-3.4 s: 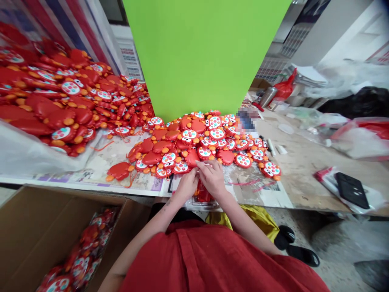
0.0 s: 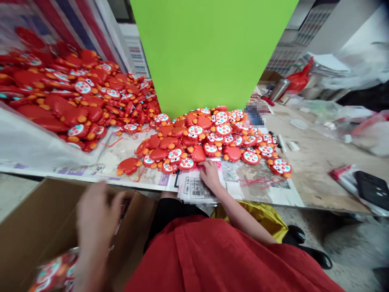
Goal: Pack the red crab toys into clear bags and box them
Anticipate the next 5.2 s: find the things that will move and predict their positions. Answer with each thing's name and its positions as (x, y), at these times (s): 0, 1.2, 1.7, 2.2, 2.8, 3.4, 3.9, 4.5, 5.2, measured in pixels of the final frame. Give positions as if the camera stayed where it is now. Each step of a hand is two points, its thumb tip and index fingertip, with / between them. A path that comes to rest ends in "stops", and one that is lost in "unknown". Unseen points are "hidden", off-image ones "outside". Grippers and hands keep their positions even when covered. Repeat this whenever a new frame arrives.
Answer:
red crab toy: (281, 167) (276, 165) (243, 160) (213, 157) (211, 162) (211, 168) (218, 163) (215, 165) (212, 166)
clear plastic bag: (199, 185) (199, 185) (206, 184) (208, 189) (211, 190) (213, 191) stops
left hand: (147, 192)/(139, 177) (207, 176)/(205, 173) (210, 178)/(208, 165) (211, 181)/(213, 178) (210, 178)/(209, 177) (213, 179)/(210, 178) (213, 182)/(212, 181) (210, 175)/(208, 168) (212, 178)/(210, 179)
right hand: (203, 169)/(198, 165) (268, 167)/(278, 163) (246, 163)/(252, 159) (215, 157)/(221, 151) (213, 162)/(214, 153) (215, 166)/(214, 161) (221, 161)/(223, 155) (222, 164)/(222, 149) (217, 168)/(216, 157)

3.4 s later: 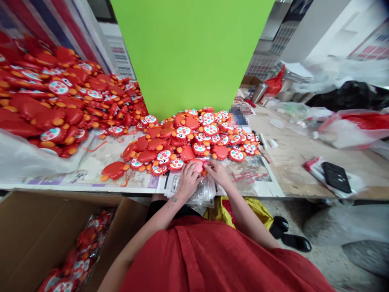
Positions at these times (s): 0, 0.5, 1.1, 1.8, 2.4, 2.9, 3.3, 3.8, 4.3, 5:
red crab toy: (199, 166) (205, 161) (202, 163) (200, 165) (202, 168) (201, 168) (202, 171) (198, 187) (196, 189) (196, 192)
left hand: (202, 178)/(200, 178) (203, 181)/(202, 181) (200, 175)/(198, 168) (201, 178)/(200, 178) (201, 175)/(200, 176) (203, 175)/(201, 175) (199, 177)/(198, 177) (190, 169)/(185, 162) (193, 173)/(194, 171) (191, 175)/(196, 173)
right hand: (204, 165)/(203, 161) (210, 160)/(211, 154) (210, 163)/(210, 148) (206, 167)/(205, 156) (201, 166)/(197, 160) (210, 174)/(206, 168) (209, 172)/(207, 163) (210, 165)/(209, 160) (194, 169)/(189, 161) (189, 169)/(182, 162)

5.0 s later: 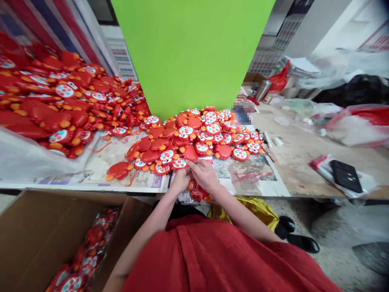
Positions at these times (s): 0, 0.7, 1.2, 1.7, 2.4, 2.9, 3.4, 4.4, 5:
red crab toy: (199, 191) (202, 190) (203, 187) (201, 187) (201, 186) (179, 178) outside hidden hidden
clear plastic bag: (199, 190) (201, 189) (203, 185) (202, 184) (201, 186) (179, 177) outside hidden hidden
red crab toy: (224, 151) (224, 151) (224, 151) (224, 151) (224, 151) (224, 151) (220, 150) (226, 164) (217, 165)
right hand: (192, 168)/(185, 162) (198, 168)/(192, 161) (243, 166)/(242, 164) (231, 167)/(228, 166) (215, 172)/(213, 174) (222, 159)/(222, 155) (221, 152)/(227, 145) (232, 166)/(232, 158) (223, 168)/(221, 159)

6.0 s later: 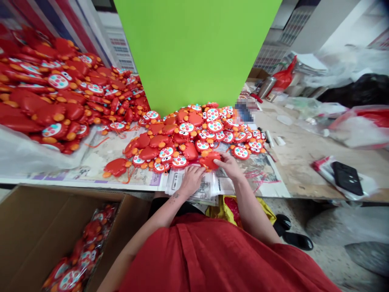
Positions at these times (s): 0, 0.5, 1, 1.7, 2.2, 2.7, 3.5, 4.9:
red crab toy: (211, 161) (205, 166) (203, 168) (202, 184) (202, 187) (202, 184) (201, 182) outside
clear plastic bag: (203, 184) (204, 185) (203, 187) (202, 182) (202, 186) (202, 182) (201, 183) outside
left hand: (204, 173)/(206, 170) (203, 171)/(201, 171) (201, 173)/(200, 174) (193, 168)/(193, 169) (194, 170)/(199, 169) (190, 168)/(192, 167) (189, 170)/(190, 166) (106, 181)/(97, 169)
right hand: (214, 160)/(213, 152) (198, 158)/(194, 159) (210, 165)/(206, 158) (209, 159)/(206, 153) (195, 162)/(189, 157) (259, 167)/(259, 162) (215, 169)/(212, 167) (201, 174)/(200, 171)

